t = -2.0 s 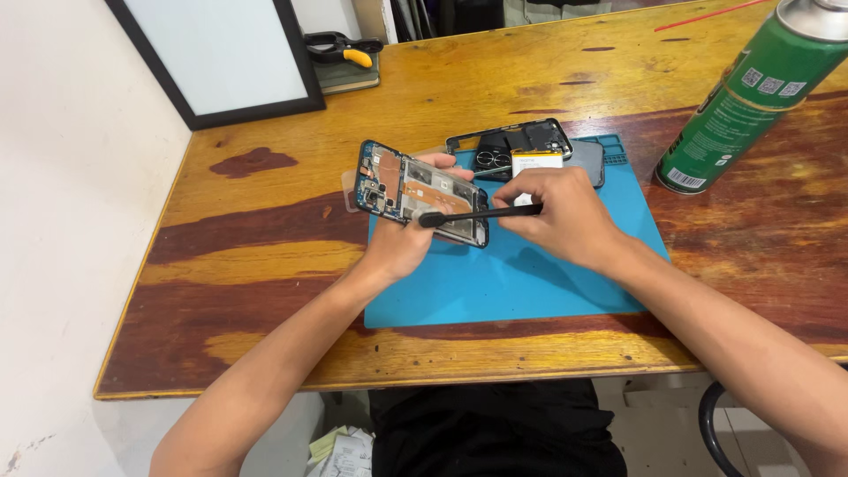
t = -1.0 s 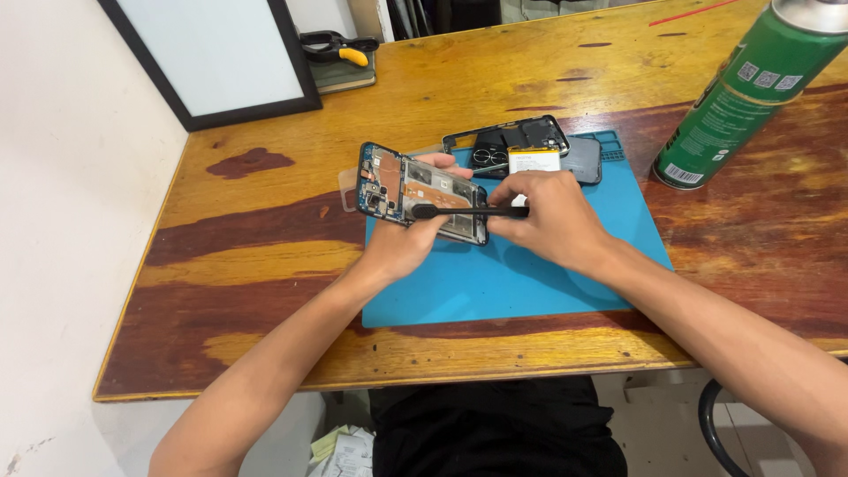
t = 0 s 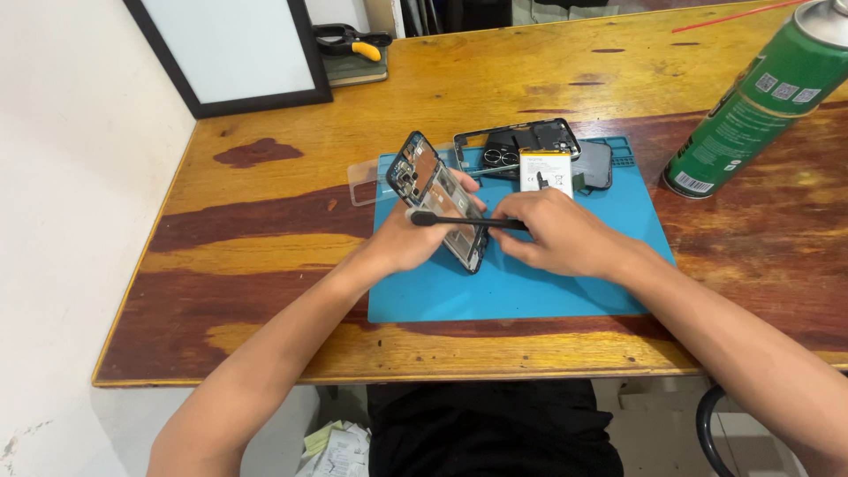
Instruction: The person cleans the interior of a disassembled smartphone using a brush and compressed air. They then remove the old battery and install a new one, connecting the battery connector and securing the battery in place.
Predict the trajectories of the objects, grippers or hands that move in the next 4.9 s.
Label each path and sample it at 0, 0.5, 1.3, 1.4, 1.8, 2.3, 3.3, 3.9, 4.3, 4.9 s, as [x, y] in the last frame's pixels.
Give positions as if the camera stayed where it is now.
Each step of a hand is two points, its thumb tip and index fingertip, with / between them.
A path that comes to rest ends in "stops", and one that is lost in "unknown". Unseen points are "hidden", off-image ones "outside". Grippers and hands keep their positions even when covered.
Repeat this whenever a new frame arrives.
opened smartphone chassis: [436, 200] [433, 199] [431, 199] [431, 198] [432, 199] [434, 199] [427, 179] stops
black toothbrush: [472, 221] [487, 202] [469, 214] [469, 216] [455, 234] [455, 235] [518, 152] [506, 163] [504, 165] [516, 175]
small charging-port circuit board: [487, 218] [483, 236] hidden hidden hidden hidden [493, 204] [499, 194] stops
left hand: [467, 214]/[472, 188] [448, 216]/[471, 189] [454, 211]/[465, 188] [454, 214]/[466, 188] [460, 208]/[468, 191] [463, 212]/[470, 190] [455, 192]/[459, 141] stops
right hand: [497, 241]/[499, 229] [519, 216]/[520, 197] [486, 261]/[491, 230] [484, 262]/[487, 223] [484, 262]/[491, 234] [485, 260]/[493, 228] [508, 191]/[504, 189] [490, 214]/[497, 230] [485, 215]/[495, 233] [504, 200]/[521, 194]

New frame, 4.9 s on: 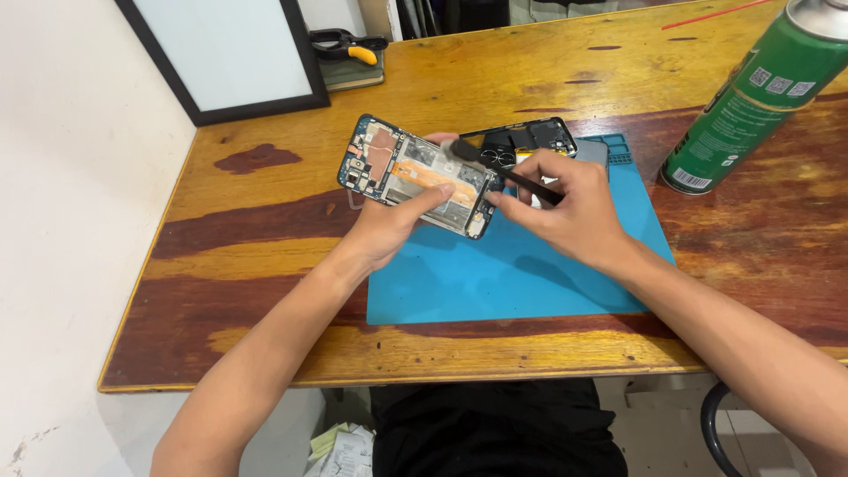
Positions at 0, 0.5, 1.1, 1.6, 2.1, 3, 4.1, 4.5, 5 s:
opened smartphone chassis: [417, 176] [423, 197] [413, 186] [406, 188] [409, 191] [415, 190] [416, 188] [414, 189] [409, 183]
black toothbrush: [510, 175] [510, 159] [500, 161] [468, 212] [467, 226] [444, 269] [437, 276] [437, 273] [460, 253]
small charging-port circuit board: [490, 192] [489, 233] [482, 207] [465, 222] [460, 233] hidden hidden hidden [477, 207]
left hand: [452, 190]/[453, 140] [441, 208]/[462, 168] [424, 186]/[451, 152] [422, 183]/[438, 171] [436, 171]/[440, 187] [454, 176]/[446, 192] [457, 176]/[445, 195] [454, 179]/[443, 189] [437, 177]/[447, 165]
right hand: [498, 200]/[516, 193] [512, 170]/[512, 167] [500, 184]/[503, 165] [481, 236]/[485, 225] [472, 252]/[475, 239] [471, 270]/[467, 238] [466, 253]/[468, 236] [467, 251]/[471, 234] [470, 236]/[489, 186]

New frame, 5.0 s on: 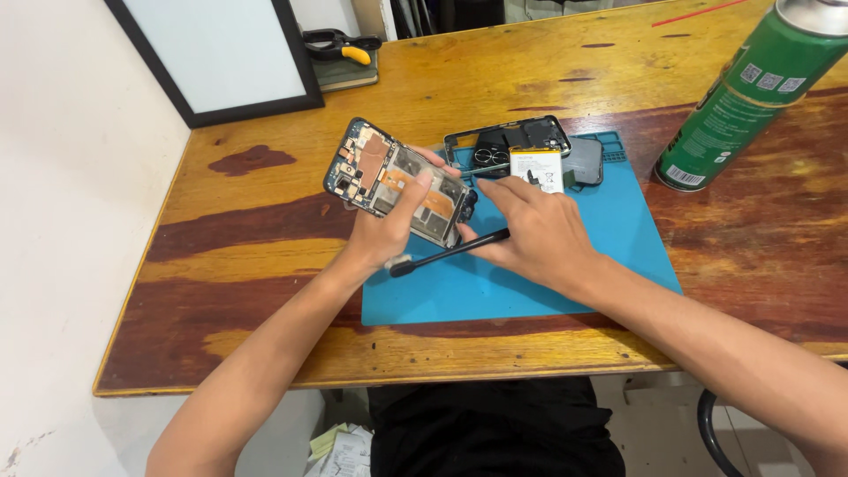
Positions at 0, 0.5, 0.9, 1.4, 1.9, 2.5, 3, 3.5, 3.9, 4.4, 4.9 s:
opened smartphone chassis: [400, 180] [407, 188] [397, 186] [390, 189] [385, 188] [329, 172] [357, 187] [358, 187] [381, 199] [411, 218] [416, 214]
black toothbrush: [453, 250] [447, 262] [447, 259] [512, 199] [501, 123] [404, 248] [414, 262] stops
small silvery flex strip: hidden hidden hidden hidden hidden [442, 222] hidden hidden hidden hidden [455, 247]
small charging-port circuit board: [469, 204] [474, 206] [478, 208] [474, 215] [468, 212] [400, 180] [428, 216] [426, 224] [427, 255] [441, 273] [454, 266]
left hand: [428, 175]/[438, 162] [440, 184]/[448, 168] [418, 184]/[435, 157] [401, 189]/[430, 158] [390, 180]/[425, 156] [270, 141]/[351, 130] [329, 158]/[397, 153] [321, 156]/[399, 157] [358, 164]/[423, 183] [421, 211]/[451, 215] [421, 187]/[452, 202]
right hand: [462, 233]/[481, 183] [461, 259]/[485, 192] [470, 237]/[490, 185] [503, 199]/[491, 201] [505, 162]/[504, 175] [476, 243]/[488, 226] [469, 229]/[472, 211] [458, 231]/[461, 216] [454, 223]/[462, 217] [478, 208]/[472, 204] [473, 243]/[464, 244]

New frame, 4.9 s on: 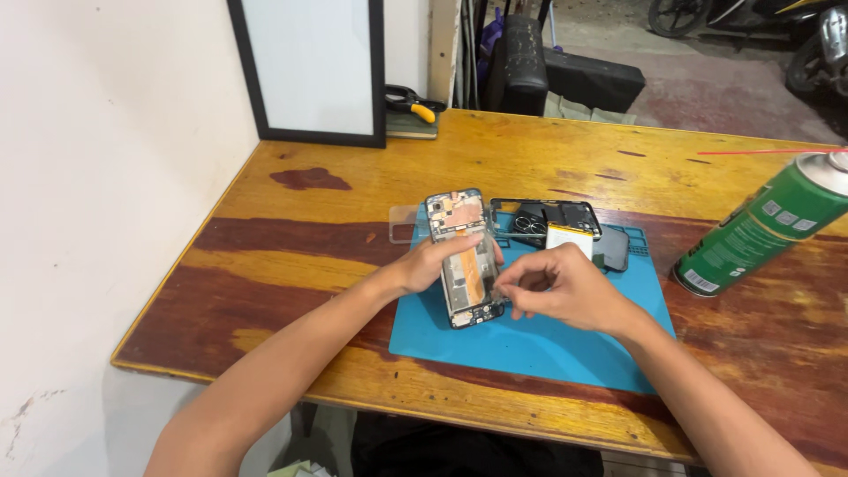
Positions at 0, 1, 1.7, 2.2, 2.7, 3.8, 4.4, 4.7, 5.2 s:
opened smartphone chassis: [464, 257] [454, 243] [450, 236] [447, 231] [449, 230] [440, 227] stops
small silvery flex strip: [493, 294] [515, 261] [510, 264] [503, 263] [503, 258] [493, 269] [492, 269] [497, 263] [496, 259]
small charging-port circuit board: [488, 311] [492, 295] [492, 282] [485, 279] [491, 275] [474, 279] [478, 282] [480, 277] [478, 273]
left hand: [476, 235]/[496, 254] [437, 198]/[489, 233] [425, 190]/[483, 228] [419, 187]/[480, 224] [420, 187]/[481, 221] [401, 182]/[470, 215] stops
right hand: [509, 294]/[500, 293] [526, 261]/[517, 257] [520, 269]/[514, 257] [513, 257]/[506, 260] [512, 249]/[504, 253] [503, 266]/[499, 266] [500, 264]/[494, 269] [504, 258]/[502, 262] [503, 260]/[500, 262]

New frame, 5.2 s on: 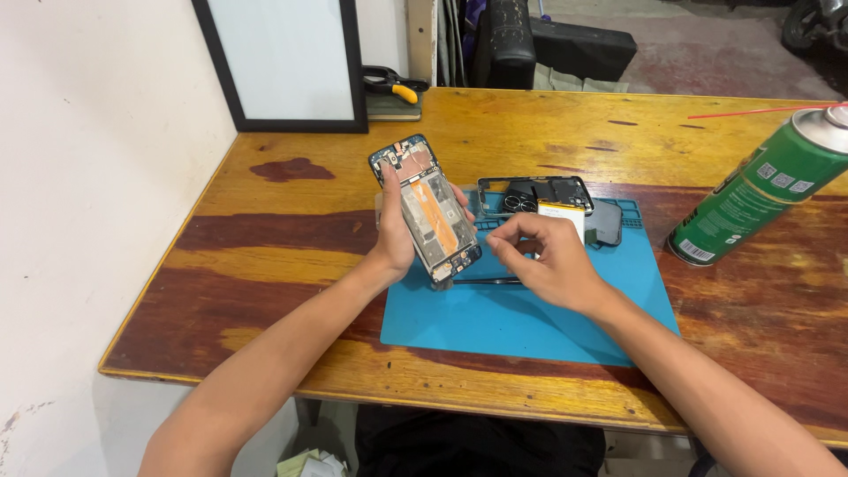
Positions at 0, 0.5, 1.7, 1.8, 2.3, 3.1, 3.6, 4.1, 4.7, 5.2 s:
left hand: [379, 166]/[455, 194] [389, 170]/[461, 206] [396, 171]/[465, 210] [398, 169]/[463, 205] [404, 161]/[450, 205] [441, 180]/[455, 212] [457, 190]/[445, 226] [450, 188]/[452, 212] [449, 189]/[451, 216] [455, 193]/[446, 226]
right hand: [492, 242]/[490, 244] [487, 246]/[485, 253] [487, 245]/[482, 254] [488, 242]/[485, 249] [483, 259]/[483, 255] [473, 276]/[476, 270] [469, 274]/[474, 263] [469, 270]/[472, 257] [468, 269]/[470, 252] [467, 262]/[472, 253]

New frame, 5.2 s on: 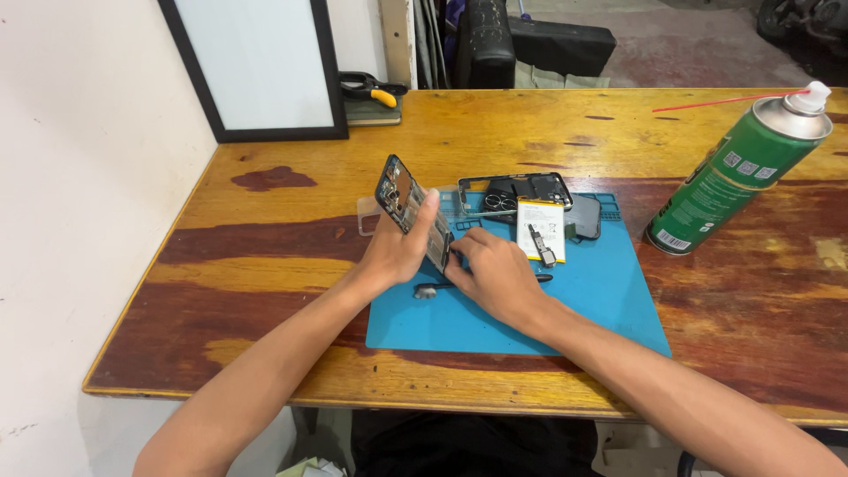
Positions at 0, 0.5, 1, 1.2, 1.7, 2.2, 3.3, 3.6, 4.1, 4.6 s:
opened smartphone chassis: [415, 215] [412, 214] [408, 218] [406, 221] [403, 222] [401, 226] [403, 216] [414, 220] stops
small charging-port circuit board: [449, 246] [468, 234] [470, 241] [469, 244] [469, 247] [466, 256] [463, 256] [475, 227] hidden hidden
left hand: [435, 195]/[429, 227] [417, 182]/[436, 208] [388, 184]/[442, 206] [374, 183]/[445, 213] [355, 181]/[440, 210] [344, 168]/[430, 227] [390, 186]/[436, 207] [437, 227]/[445, 209] stops
right hand: [451, 263]/[456, 253] [479, 240]/[479, 231] [476, 254]/[468, 240] [475, 262]/[466, 244] [480, 267]/[470, 247] [474, 272]/[464, 259] [472, 271]/[464, 262] [496, 235]/[483, 220] [478, 242]/[465, 236] [478, 258]/[468, 248]

